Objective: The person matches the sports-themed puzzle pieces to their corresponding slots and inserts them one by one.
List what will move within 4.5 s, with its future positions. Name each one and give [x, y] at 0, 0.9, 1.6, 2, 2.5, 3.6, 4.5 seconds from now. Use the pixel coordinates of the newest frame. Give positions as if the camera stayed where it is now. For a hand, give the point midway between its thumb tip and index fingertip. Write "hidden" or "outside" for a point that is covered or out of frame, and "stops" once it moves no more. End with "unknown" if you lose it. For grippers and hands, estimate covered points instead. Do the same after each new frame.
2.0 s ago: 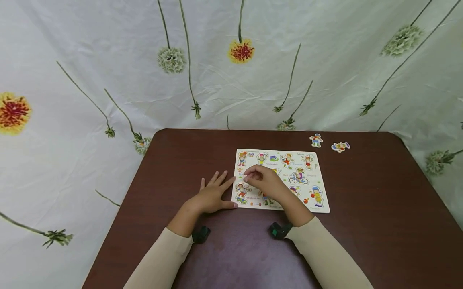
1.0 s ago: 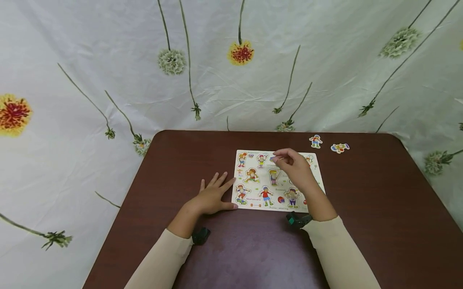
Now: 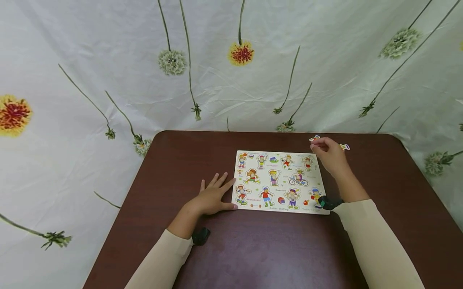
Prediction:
puzzle piece of skater in red shirt and blue pants: [315, 140] [315, 142] [317, 148] [319, 151] [322, 152] [297, 166] [268, 191]
right hand: [302, 144] [306, 142] [308, 147] [311, 149] [315, 150] [287, 165] [261, 189]

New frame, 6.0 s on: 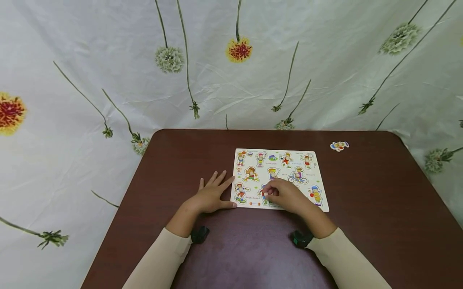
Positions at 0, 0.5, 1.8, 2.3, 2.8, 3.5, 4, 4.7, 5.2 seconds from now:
puzzle piece of child in yellow shirt and blue cap: [339, 146] [339, 146] [339, 146] [339, 146] [339, 146] [339, 147] [338, 147] [337, 157] [337, 159]
right hand: [256, 195] [257, 190] [298, 158] [318, 152] [333, 150] [331, 146] [330, 146] [331, 155] [329, 159]

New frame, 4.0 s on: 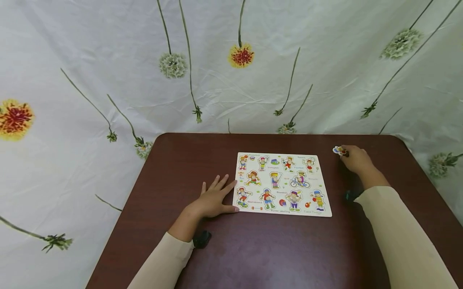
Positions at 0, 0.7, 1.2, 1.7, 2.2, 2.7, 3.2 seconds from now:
puzzle piece of child in yellow shirt and blue cap: [341, 151] [340, 160] [340, 163] [336, 171] [327, 184] [322, 198] hidden
right hand: [333, 150] [334, 159] [332, 162] [326, 170] [318, 183] [312, 195] unknown

